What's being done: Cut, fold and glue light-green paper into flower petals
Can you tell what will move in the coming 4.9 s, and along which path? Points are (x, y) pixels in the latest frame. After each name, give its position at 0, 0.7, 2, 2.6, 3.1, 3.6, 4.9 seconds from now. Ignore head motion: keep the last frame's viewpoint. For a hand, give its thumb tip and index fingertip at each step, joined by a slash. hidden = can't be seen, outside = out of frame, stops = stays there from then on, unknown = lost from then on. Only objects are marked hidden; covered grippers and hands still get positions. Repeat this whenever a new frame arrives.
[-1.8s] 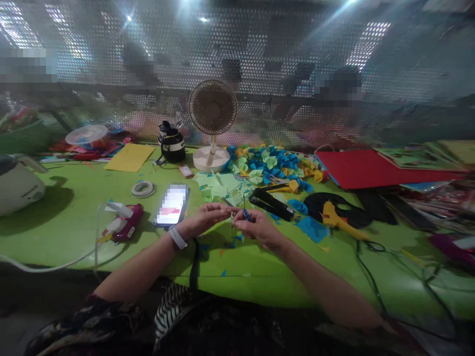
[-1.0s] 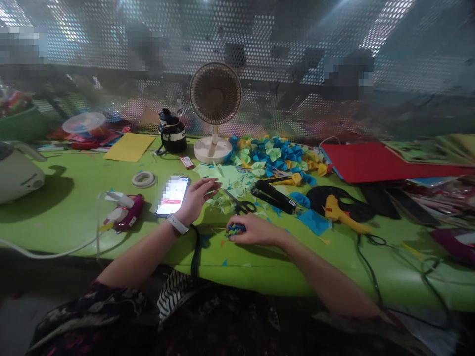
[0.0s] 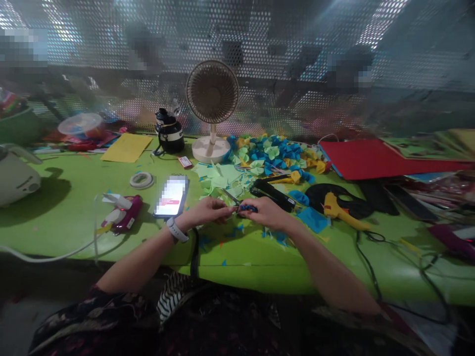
blue-handled curling tool: (246, 209) (244, 198) (250, 198) (255, 193) (241, 200) (242, 200) (244, 207)
light-green paper petal cutout: (235, 210) (232, 197) (235, 202) (239, 201) (233, 200) stops
left hand: (234, 211)/(232, 218) (227, 196)/(229, 197) (234, 203)/(235, 204) (236, 206)/(238, 205) (228, 197)/(230, 197) (229, 201)/(230, 200) (227, 197)/(226, 198)
right hand: (242, 213)/(239, 213) (239, 199)/(241, 205) (237, 199)/(239, 201) (244, 192)/(247, 198) (238, 199)/(242, 210) (237, 201)/(244, 213) (233, 206)/(231, 209)

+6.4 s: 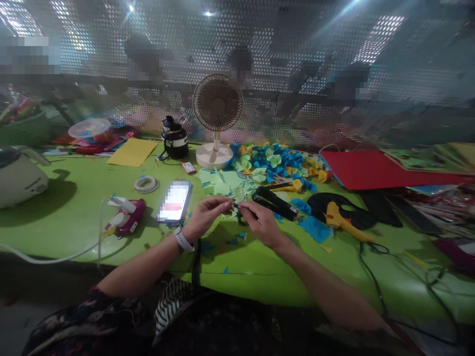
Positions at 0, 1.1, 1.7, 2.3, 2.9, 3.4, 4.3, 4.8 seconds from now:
blue-handled curling tool: (245, 210) (246, 212) (246, 213) (244, 216) (242, 211) (238, 209) (241, 237) (241, 237)
right hand: (240, 210)/(234, 208) (236, 214)/(231, 213) (237, 214)/(231, 213) (233, 218)/(230, 213) (236, 214)/(230, 216) (238, 210)/(235, 219) (239, 215)/(238, 215) (239, 212)/(235, 207)

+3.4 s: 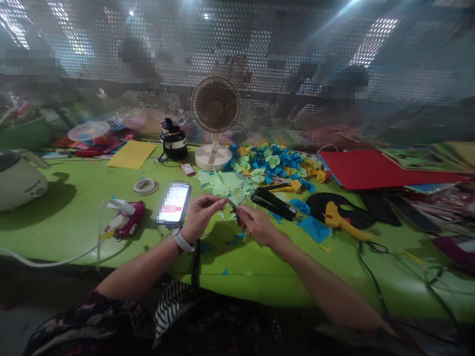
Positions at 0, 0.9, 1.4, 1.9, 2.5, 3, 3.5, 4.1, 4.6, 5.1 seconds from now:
blue-handled curling tool: (237, 210) (240, 237) stops
light-green paper flower: hidden hidden hidden hidden (210, 197) (208, 199) (218, 208) (234, 208) (227, 204) (227, 206)
left hand: (227, 203)/(223, 203) (227, 202)/(222, 201) (230, 210)/(229, 208) (229, 211)/(231, 207) (211, 205)/(209, 202) (208, 202)/(207, 203) (223, 207)/(225, 206) (231, 212)/(229, 210) (227, 202)/(222, 205) (228, 204)/(224, 205)
right hand: (237, 211)/(234, 220) (239, 216)/(237, 216) (238, 213)/(234, 208) (239, 213)/(234, 211) (233, 225)/(232, 227) (237, 217)/(235, 219) (240, 211)/(236, 201) (243, 210)/(240, 211) (275, 191)/(271, 190) (338, 226)/(337, 217)

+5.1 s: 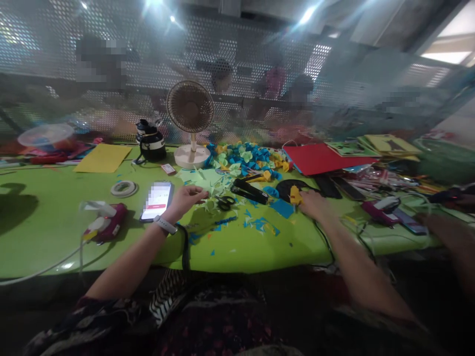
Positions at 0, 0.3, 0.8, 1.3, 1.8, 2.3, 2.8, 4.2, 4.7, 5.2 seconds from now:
yellow hot glue gun: (298, 199) (298, 197) (315, 185) (312, 188) (232, 191) (227, 192) (228, 192) (231, 191) (294, 189) (292, 195)
light-green paper flower: (209, 196) (210, 196) (210, 195) (210, 194) (207, 191) (206, 191) (208, 190) (207, 189) (205, 189) (203, 188)
right hand: (300, 204)/(299, 197) (301, 202)/(302, 196) (310, 191)/(315, 188) (295, 187)/(294, 186) (226, 201)/(224, 195) (221, 201)/(221, 195) (222, 201)/(223, 195) (225, 201)/(224, 196) (289, 193)/(296, 186) (314, 177)/(321, 171)

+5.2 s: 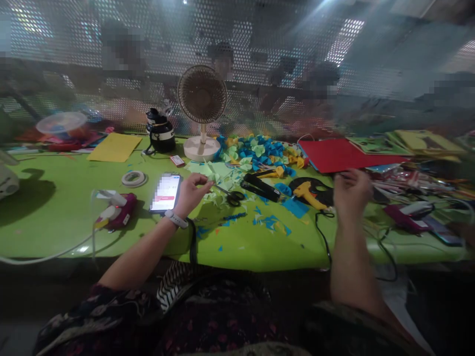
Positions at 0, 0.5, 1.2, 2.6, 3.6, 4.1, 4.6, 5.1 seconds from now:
light-green paper flower: (213, 182) (211, 180) (213, 182) (222, 191) (221, 190) (223, 191) (226, 187) (228, 189)
left hand: (215, 183)/(208, 186) (212, 180)/(207, 184) (214, 183)/(209, 185) (222, 192)/(218, 189) (221, 190)/(216, 187) (220, 188)/(216, 188) (223, 191)/(217, 189) (224, 198)/(223, 197)
right hand: (335, 176)/(344, 169) (227, 208)/(225, 210) (225, 209)/(222, 210) (223, 189)/(225, 190) (225, 192)/(222, 191) (226, 192)/(225, 191) (235, 184)/(232, 185) (236, 188)/(231, 186)

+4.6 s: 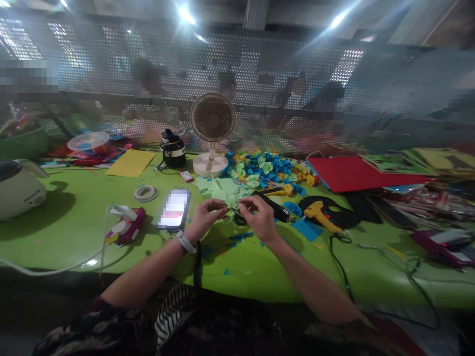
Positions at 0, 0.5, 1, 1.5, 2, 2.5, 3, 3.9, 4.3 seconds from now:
left hand: (229, 210)/(224, 207) (231, 217)/(229, 216) (231, 220)/(232, 218) (229, 217)/(231, 216) stops
right hand: (241, 203)/(239, 203) (242, 207)/(238, 206) (241, 209)/(236, 207) (240, 210)/(237, 201) (240, 209)/(234, 203) (239, 213)/(235, 204) (240, 208)/(236, 205) stops

